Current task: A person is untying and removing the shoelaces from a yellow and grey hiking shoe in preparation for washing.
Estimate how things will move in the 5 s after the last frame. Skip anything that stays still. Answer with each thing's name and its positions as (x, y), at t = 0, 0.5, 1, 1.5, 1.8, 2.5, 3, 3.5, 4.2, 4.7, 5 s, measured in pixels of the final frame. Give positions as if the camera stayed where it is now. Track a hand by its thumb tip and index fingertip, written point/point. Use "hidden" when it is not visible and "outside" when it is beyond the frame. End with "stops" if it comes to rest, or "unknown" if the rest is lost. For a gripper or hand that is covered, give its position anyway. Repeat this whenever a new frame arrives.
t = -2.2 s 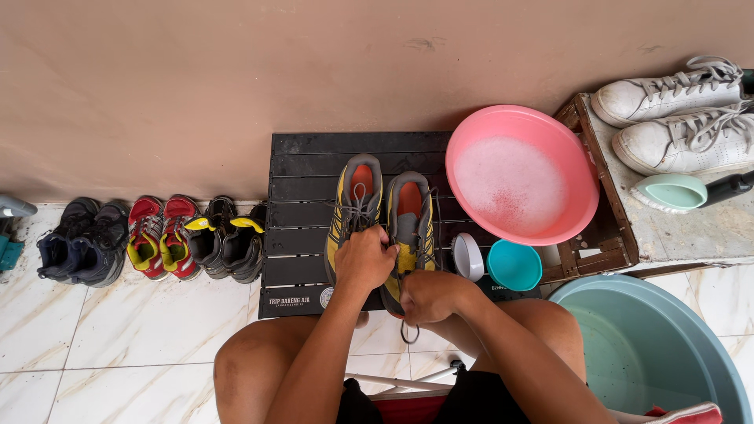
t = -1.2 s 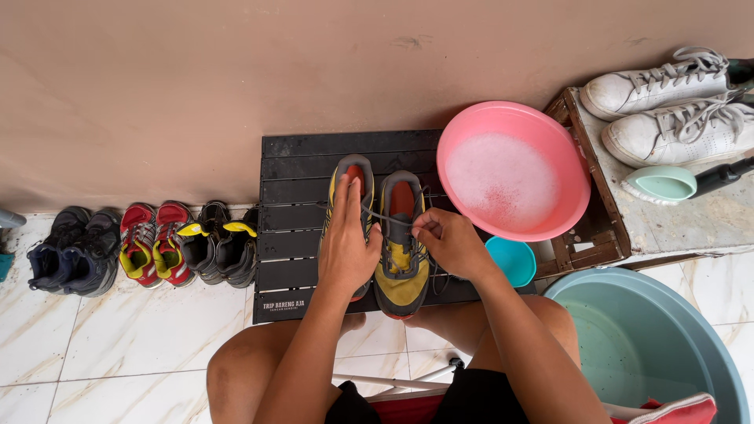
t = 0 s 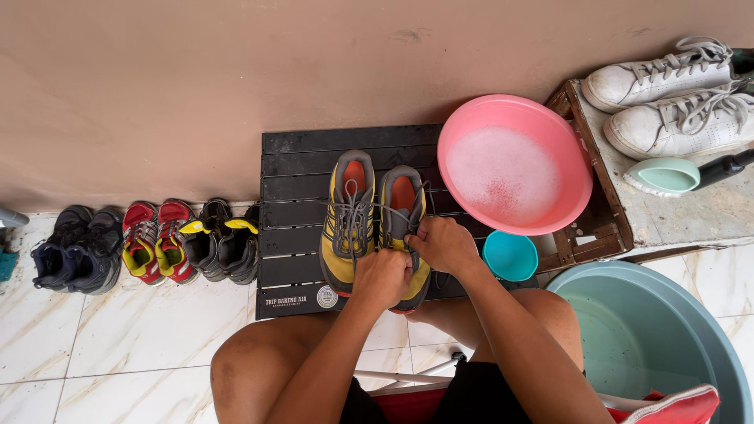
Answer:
yellow and grey hiking shoe: (403, 238) (403, 237) (403, 239) (402, 232) (395, 224) (395, 223) (395, 223) (395, 223) (395, 223) (395, 223) (398, 228)
grey shoelace: (406, 226) (406, 225) (410, 240) (411, 227) (406, 223) (408, 229) (409, 228) (411, 273) (406, 253) (425, 258) (414, 261)
left hand: (408, 272)/(405, 277) (413, 276)/(407, 280) (398, 251)/(397, 256) (394, 248)/(392, 236) (394, 247)/(386, 220) (404, 262)/(404, 268) (418, 289)/(422, 287) (409, 274)/(412, 278) (397, 234)/(402, 240) (423, 292)/(428, 302) (420, 291)/(418, 304)
right hand: (409, 240)/(422, 246) (408, 237)/(422, 244) (419, 253)/(431, 263) (421, 242)/(422, 237) (413, 239)/(411, 225) (414, 299)/(413, 298) (413, 259)/(418, 266) (409, 288)/(411, 279) (426, 321)/(418, 310) (433, 231)/(435, 231) (414, 253)/(425, 263)

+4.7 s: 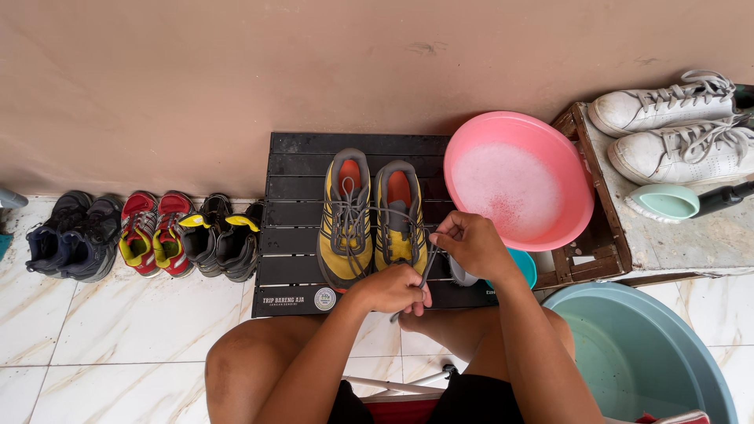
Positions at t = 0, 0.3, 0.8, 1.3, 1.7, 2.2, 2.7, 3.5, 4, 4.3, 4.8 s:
grey shoelace: (426, 265) (415, 267) (421, 290) (420, 279) (435, 228) (443, 217) (423, 239) (431, 236) (433, 237) (454, 219) (429, 253)
left hand: (422, 298)/(427, 308) (420, 297)/(417, 311) (401, 272)/(406, 236) (392, 267)/(397, 250) (395, 276)/(397, 257) (406, 259)/(409, 252) (413, 232)/(421, 225) (413, 242)/(416, 249) (387, 240)/(398, 223) (402, 259)/(400, 237) (385, 221)/(389, 215)
right hand: (436, 238)/(438, 238) (416, 259)/(426, 270) (422, 292)/(423, 290) (416, 272)/(420, 274) (448, 209)/(447, 209) (472, 193)/(470, 195) (418, 258)/(410, 231) (423, 250)/(424, 233) (419, 244)/(421, 243) (445, 225)/(444, 224) (421, 280)/(421, 281)

